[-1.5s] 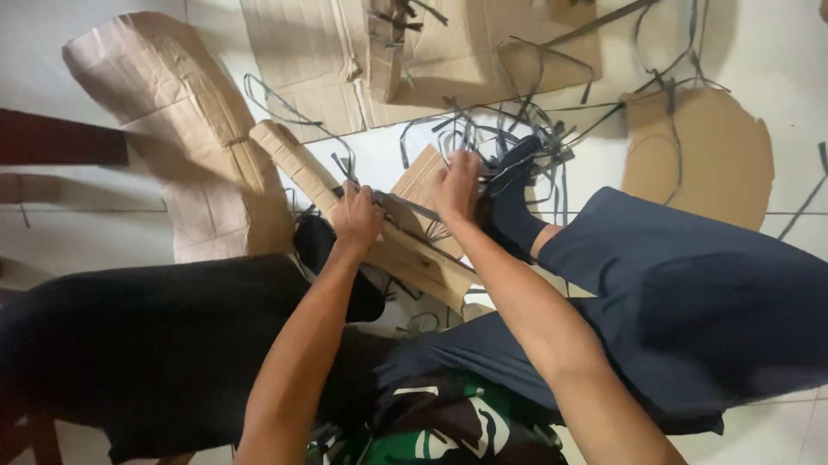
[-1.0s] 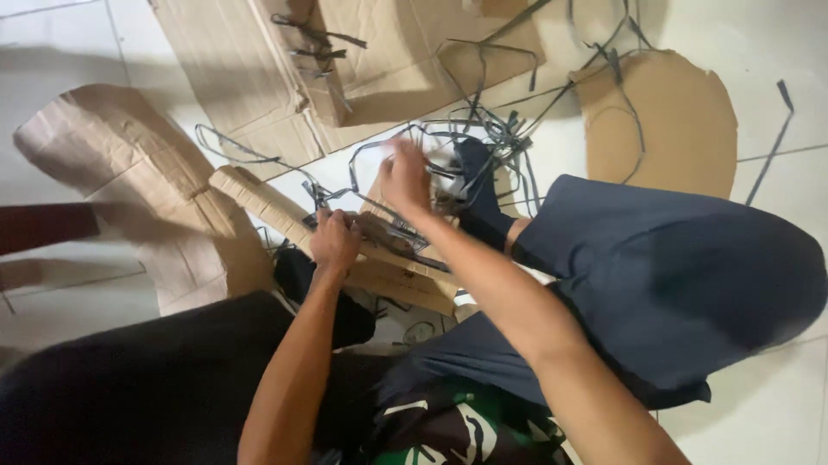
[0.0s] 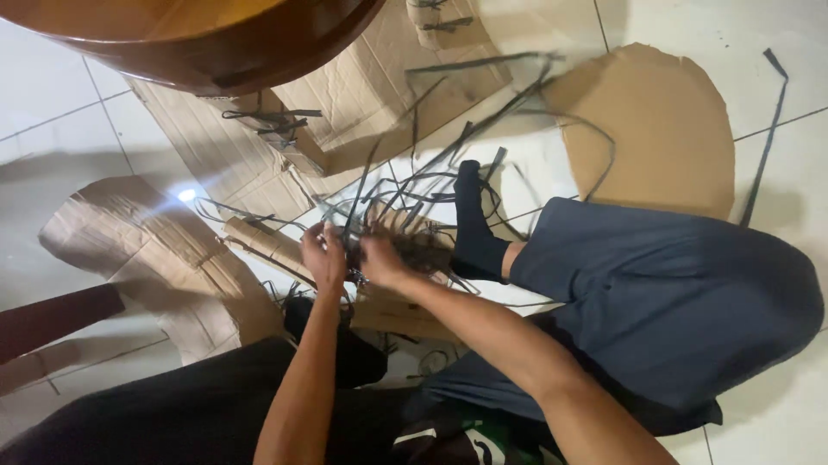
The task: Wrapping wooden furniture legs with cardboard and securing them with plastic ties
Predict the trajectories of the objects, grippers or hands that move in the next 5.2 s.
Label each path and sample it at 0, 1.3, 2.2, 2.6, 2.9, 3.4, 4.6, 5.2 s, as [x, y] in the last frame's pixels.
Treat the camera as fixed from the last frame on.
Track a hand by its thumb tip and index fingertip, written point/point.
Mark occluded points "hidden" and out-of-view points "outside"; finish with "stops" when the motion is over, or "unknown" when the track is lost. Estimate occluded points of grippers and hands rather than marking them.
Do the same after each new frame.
tangled bundle of black plastic ties: [395, 226] [382, 238] [353, 254] [340, 281] stops
short black plastic tie: hidden hidden hidden [330, 231] [292, 238] [317, 158] [296, 202] [301, 203]
small metal cutter: hidden hidden [391, 114] [334, 233] hidden hidden [316, 200] [335, 174]
left hand: [332, 224]/[327, 226] [345, 258]/[349, 264] [345, 233]/[327, 231] [315, 210]/[323, 212] [276, 222]/[284, 218] [303, 159]/[300, 143] [300, 226]/[307, 226] [314, 226]/[318, 226]
right hand: [363, 261]/[366, 258] [428, 103]/[432, 89] [369, 68]/[365, 68] [333, 228]/[332, 231] [402, 155]/[401, 155] [361, 135]/[353, 134] [325, 209]/[307, 190] [315, 187]/[311, 183]

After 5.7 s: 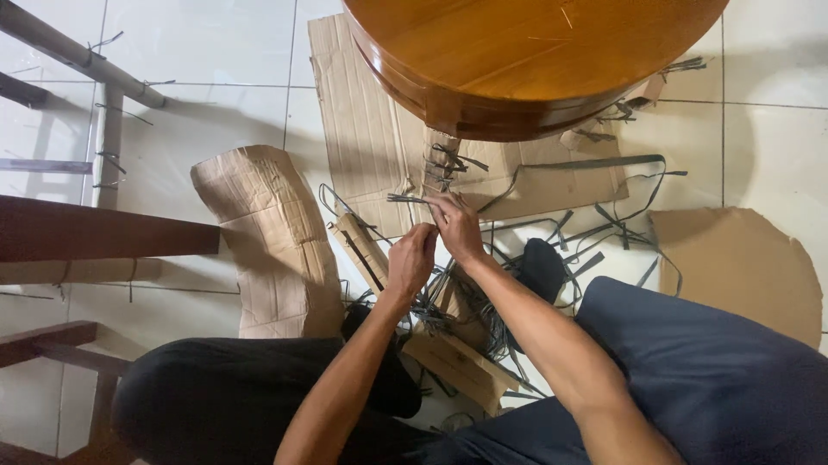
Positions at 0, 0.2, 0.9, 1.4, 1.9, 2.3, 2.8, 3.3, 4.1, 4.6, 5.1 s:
short black plastic tie: [414, 200] [415, 209] [434, 202] [437, 198] [440, 193] [434, 199] [431, 196] [435, 194] [438, 199] stops
left hand: [434, 232]/[436, 235] [434, 228]/[434, 231] [427, 203]/[420, 201] [438, 198]/[438, 208] [400, 190]/[408, 193] [398, 192]/[397, 194] [398, 193]/[398, 197] [428, 195]/[421, 195] [431, 198]/[432, 202] [435, 202]/[436, 201] [440, 203]/[438, 199]
right hand: [432, 206]/[423, 202] [435, 212]/[422, 205] [438, 218]/[433, 206] [440, 209]/[441, 202] [465, 193]/[466, 196] [471, 186]/[462, 195] [443, 199]/[448, 202] [447, 196]/[444, 201] [440, 205]/[434, 209] [437, 212]/[431, 219] [447, 196]/[444, 198]

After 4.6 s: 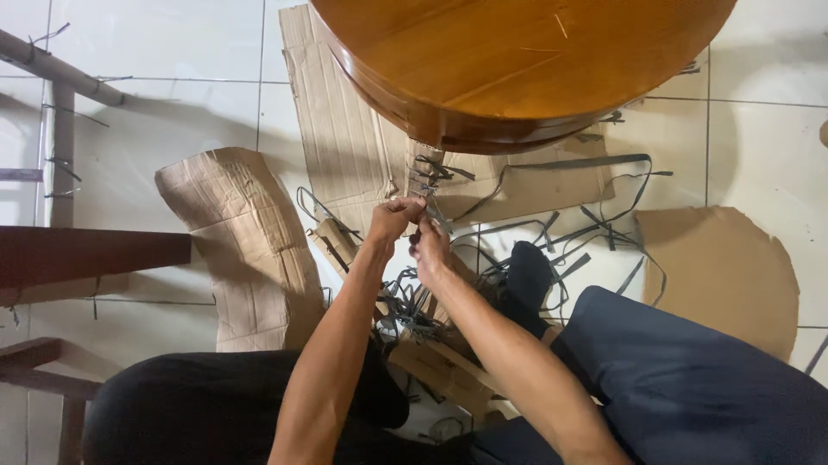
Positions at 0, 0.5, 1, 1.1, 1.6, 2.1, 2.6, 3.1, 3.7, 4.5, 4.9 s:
tangled bundle of black plastic ties: [417, 307] [417, 307] [417, 307] [417, 307] [417, 307] [417, 307] [417, 307] [417, 307] [442, 315] [413, 311] [411, 317]
short black plastic tie: [426, 199] [424, 200] [418, 197] [417, 196] [414, 196] [417, 199] [418, 198] [425, 205] [405, 233] stops
small metal cutter: [435, 217] [438, 208] [440, 208] [442, 208] [441, 211] [441, 209] [447, 203] [455, 211] [458, 257] hidden hidden
left hand: [423, 206]/[424, 204] [428, 207]/[426, 202] [425, 204]/[421, 200] [427, 204]/[422, 202] [423, 206]/[424, 207] [412, 200]/[421, 202] [427, 207]/[423, 204] [414, 203]/[408, 203] [399, 284]/[393, 280] [353, 290]/[352, 290] [360, 280]/[356, 276]
right hand: [425, 217]/[419, 224] [435, 200]/[432, 201] [429, 204]/[434, 205] [427, 202]/[436, 204] [428, 206]/[427, 204] [428, 206]/[424, 201] [431, 201]/[427, 202] [449, 198]/[444, 199] [460, 256]/[466, 254] [421, 274]/[410, 272] [435, 256]/[430, 254]

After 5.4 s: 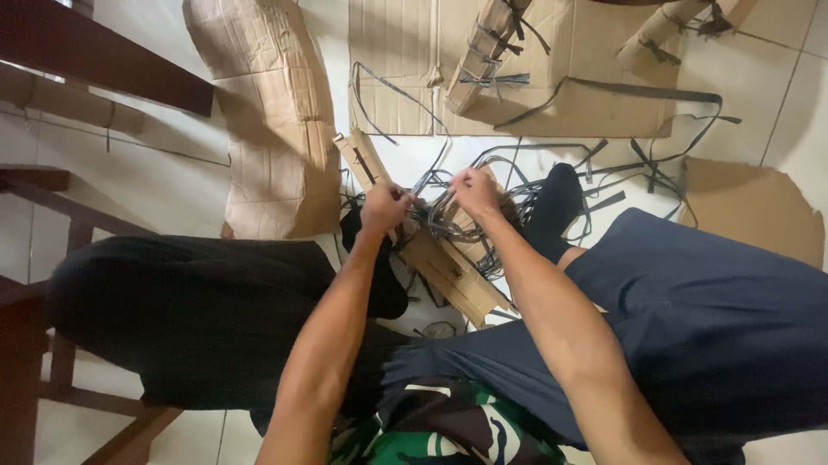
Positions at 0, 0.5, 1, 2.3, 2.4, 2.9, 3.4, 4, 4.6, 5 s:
tangled bundle of black plastic ties: [455, 217] [455, 218] [457, 216] [472, 235] stops
short black plastic tie: hidden [410, 185] [404, 184] [451, 74] [449, 86] [443, 134] [445, 148] [458, 156] [465, 148] [460, 149]
small metal cutter: hidden hidden hidden hidden hidden [493, 162] hidden hidden [474, 162] [476, 161]
left hand: [413, 199]/[405, 202] [391, 172]/[389, 191] [388, 163]/[393, 184] [443, 100]/[470, 55] [453, 119]/[456, 113] [432, 146]/[428, 153] [437, 177]/[435, 182] [458, 165]/[456, 167] [462, 146]/[456, 166] [433, 135]/[437, 139]
right hand: [457, 184]/[450, 184] [428, 185]/[421, 181] [422, 185]/[410, 183] [485, 139]/[491, 126] [494, 154]/[486, 153] [476, 165]/[480, 165] [475, 156]/[473, 148] [469, 168]/[456, 160] [470, 159]/[470, 153] [492, 146]/[483, 149]

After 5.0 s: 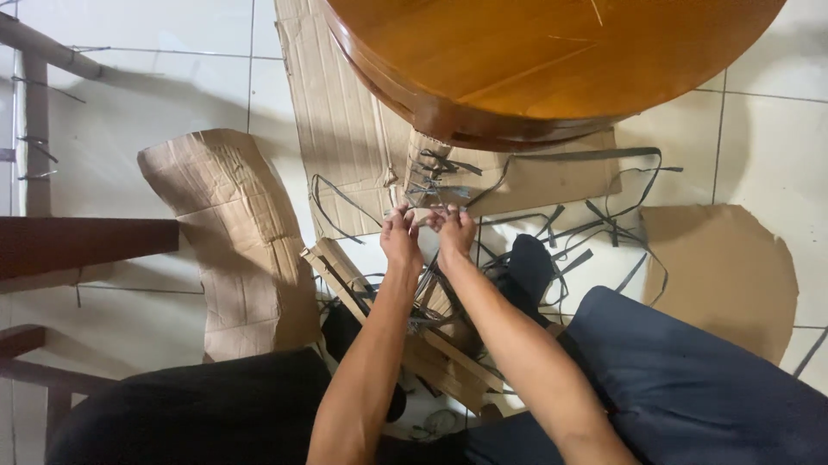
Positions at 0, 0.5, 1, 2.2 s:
left hand: [395, 208]/[400, 211] [392, 213]/[393, 214] [417, 218]/[412, 217] [424, 212]/[419, 214]
right hand: [455, 205]/[448, 208] [469, 198]/[461, 202] [436, 215]/[440, 213] [431, 219]/[434, 228]

